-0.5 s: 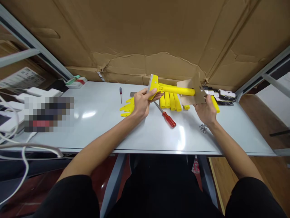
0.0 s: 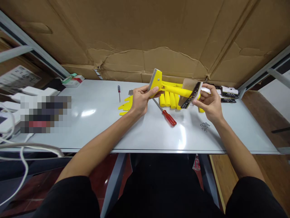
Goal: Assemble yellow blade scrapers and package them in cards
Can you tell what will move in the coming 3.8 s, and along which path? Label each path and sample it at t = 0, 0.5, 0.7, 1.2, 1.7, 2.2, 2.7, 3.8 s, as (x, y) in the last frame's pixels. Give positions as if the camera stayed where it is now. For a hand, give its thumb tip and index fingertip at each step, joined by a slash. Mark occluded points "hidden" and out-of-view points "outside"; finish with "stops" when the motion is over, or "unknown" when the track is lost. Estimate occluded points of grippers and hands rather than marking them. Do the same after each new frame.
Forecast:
yellow scraper with blade: (171, 88) (178, 99) (180, 101) (188, 112) (182, 110) (219, 90) (210, 98) (202, 100)
black and white packaging card: (191, 94) (191, 103) (191, 100) (186, 102) (179, 100) (217, 83) (211, 88) (201, 87)
yellow scraper handle: (186, 100) (186, 100) (186, 100) (186, 100) (186, 100) (187, 97) (178, 99) (179, 96)
bunch of yellow scraper handles: (170, 99) (170, 99) (170, 99) (170, 99) (170, 99) (170, 92) (165, 94) (164, 96)
red-handled screwdriver: (166, 114) (166, 114) (166, 114) (166, 114) (166, 114) (166, 114) (155, 120) (142, 125)
left hand: (161, 87)/(161, 87) (169, 97)/(168, 93) (171, 99)/(168, 95) (174, 106)/(181, 110) (172, 98)/(170, 94) (191, 101)/(190, 94) (183, 97)/(182, 94) (136, 92)/(135, 91)
right hand: (192, 104)/(199, 86) (188, 112)/(195, 90) (189, 112)/(197, 90) (182, 114)/(197, 93) (181, 113)/(174, 103) (217, 91)/(220, 84) (206, 91)/(209, 89) (193, 93)/(193, 85)

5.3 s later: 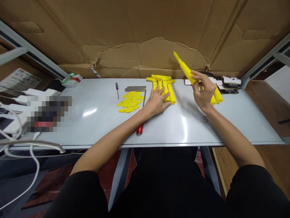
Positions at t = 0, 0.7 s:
yellow scraper handle: (187, 70) (203, 68)
bunch of yellow scraper handles: (164, 88) (171, 89)
right hand: (198, 82)/(191, 78) (214, 78)/(206, 68)

